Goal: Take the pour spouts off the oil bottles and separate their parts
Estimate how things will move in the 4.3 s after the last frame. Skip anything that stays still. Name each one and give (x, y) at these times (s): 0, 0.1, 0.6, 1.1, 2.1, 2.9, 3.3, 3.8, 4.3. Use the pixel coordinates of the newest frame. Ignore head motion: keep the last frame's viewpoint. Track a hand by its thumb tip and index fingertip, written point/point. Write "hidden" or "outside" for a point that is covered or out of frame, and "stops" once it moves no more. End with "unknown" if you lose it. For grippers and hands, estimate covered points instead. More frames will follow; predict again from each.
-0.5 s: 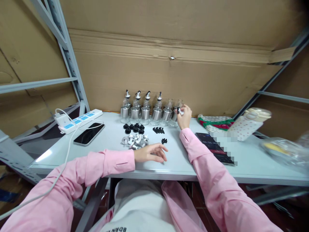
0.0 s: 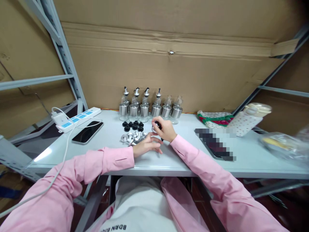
silver pour spout body: (155, 128) (153, 133) (153, 136) (153, 140) (157, 143) (157, 144) (157, 146) (156, 144) (156, 143)
black spout lever cap: (158, 124) (156, 129) (155, 129) (154, 131) (157, 134) (158, 135) (157, 137) (162, 126) (164, 119)
black rubber spout stopper: hidden hidden (150, 140) (151, 143) (155, 146) (156, 148) (155, 149) hidden hidden
left hand: (161, 146)/(160, 136) (160, 144)/(158, 137) (153, 135)/(152, 143) (155, 130)/(153, 144) (158, 136)/(158, 145) (161, 139)/(160, 150) (160, 144)/(158, 152) (161, 151)/(157, 151) (161, 150)/(157, 150)
right hand: (153, 124)/(152, 123) (151, 128)/(150, 127) (153, 134)/(150, 128) (152, 142)/(151, 131) (158, 143)/(154, 135) (161, 142)/(156, 137) (157, 143)/(155, 138) (160, 119)/(162, 127) (164, 121)/(164, 122)

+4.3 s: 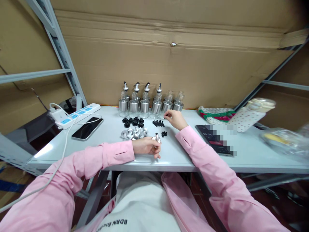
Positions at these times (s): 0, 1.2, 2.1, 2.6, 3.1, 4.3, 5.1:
black spout lever cap: (165, 115) (166, 124) (166, 123) (166, 124) (164, 123) stops
right hand: (165, 117)/(164, 118) (167, 125)/(165, 124) (170, 124)/(164, 123) (169, 124)/(165, 125) (166, 125)/(164, 125) stops

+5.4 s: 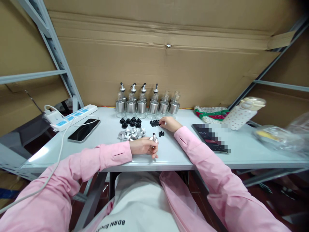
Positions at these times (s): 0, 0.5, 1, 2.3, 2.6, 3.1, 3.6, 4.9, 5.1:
small black spout tip: (154, 133) (154, 133) (154, 134) (154, 133) (154, 133) (152, 129) (152, 128) (160, 128) (160, 128)
left hand: (159, 145)/(155, 147) (159, 146)/(155, 147) (159, 145)/(155, 147) (159, 145)/(155, 147) (159, 145)/(155, 147) (156, 139)/(151, 144) (155, 139)/(150, 144) (158, 142)/(153, 145) (158, 141)/(153, 145)
right hand: (162, 126)/(159, 125) (167, 122)/(160, 122) (166, 123)/(159, 122) (162, 125)/(155, 124) (160, 125)/(151, 125) (153, 122)/(151, 129) (153, 128)/(152, 131) (159, 129)/(160, 130) (162, 130)/(160, 130)

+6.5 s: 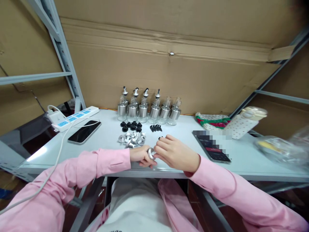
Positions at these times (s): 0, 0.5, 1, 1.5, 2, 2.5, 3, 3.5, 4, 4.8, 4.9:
silver pour spout body: (151, 153) (161, 157) (154, 123) (140, 118) (152, 111) (149, 114) (142, 121) (135, 133) (136, 145) stops
black rubber spout stopper: (153, 154) (154, 157) (146, 122) (136, 117) (130, 120) (132, 124) (132, 125) (131, 125) (130, 124) stops
left hand: (159, 167)/(145, 161) (152, 157)/(148, 160) (140, 115)/(139, 124) (138, 114)/(135, 122) (128, 121)/(128, 118) (131, 124)/(133, 122) (133, 126)/(136, 125) (131, 125)/(130, 125) (131, 125)/(131, 123) (118, 118)/(109, 115) (119, 117)/(111, 114)
right hand: (153, 155)/(158, 155) (164, 157)/(167, 165) (154, 125)/(152, 126) (140, 120)/(142, 118) (156, 111)/(153, 118) (154, 113)/(150, 119) (145, 121)/(145, 120) (136, 131)/(137, 130) (136, 132)/(136, 132) (138, 129)/(137, 128) (138, 128)/(137, 127)

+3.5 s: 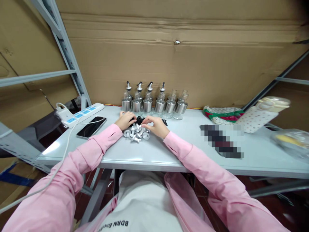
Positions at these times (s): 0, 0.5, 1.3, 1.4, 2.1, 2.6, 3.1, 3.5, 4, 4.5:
silver pour spout body: (140, 128) (142, 140) stops
glass oil bottle with steel sleeve: (160, 105) (160, 105) (160, 105) (160, 105) (160, 105) (160, 105) (160, 105) (159, 105) (161, 93) hidden
silver pour spout with black cap and stopper: (163, 87) (163, 87) (163, 87) (163, 87) (163, 87) (163, 87) (163, 87) (162, 87) (168, 72) (181, 71)
left hand: (136, 120)/(136, 120) (136, 120)/(137, 118) (123, 114)/(115, 111) (124, 113)/(116, 110) (130, 115)/(128, 112) (127, 115)/(119, 110) (124, 116)/(117, 111) (125, 116)/(117, 112) (125, 115)/(118, 111) (146, 118)/(141, 103)
right hand: (141, 126)/(142, 125) (141, 127)/(141, 127) (143, 123)/(142, 123) (143, 122)/(142, 121) (152, 115)/(151, 113) (152, 115)/(151, 114) (165, 90)/(168, 85) (157, 92)/(160, 89) (165, 73)/(166, 71) (184, 75)/(174, 66)

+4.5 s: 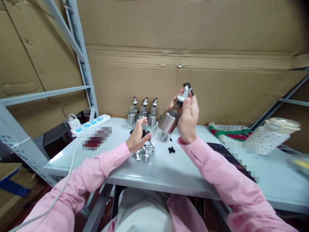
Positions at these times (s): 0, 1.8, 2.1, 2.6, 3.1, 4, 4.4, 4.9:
glass oil bottle with steel sleeve: (168, 122) (163, 161) (164, 162) (165, 163) (173, 145) (164, 120) stops
silver pour spout with black cap and stopper: (184, 94) hidden (177, 137) (190, 161) (199, 139) (167, 113) (170, 130) (160, 144)
left hand: (152, 132)/(147, 118) (169, 182)/(164, 155) (168, 181)/(168, 151) (170, 179)/(166, 153) (167, 164)/(163, 140) (173, 180)/(174, 176) (176, 166)/(172, 157) (170, 160)/(167, 156)

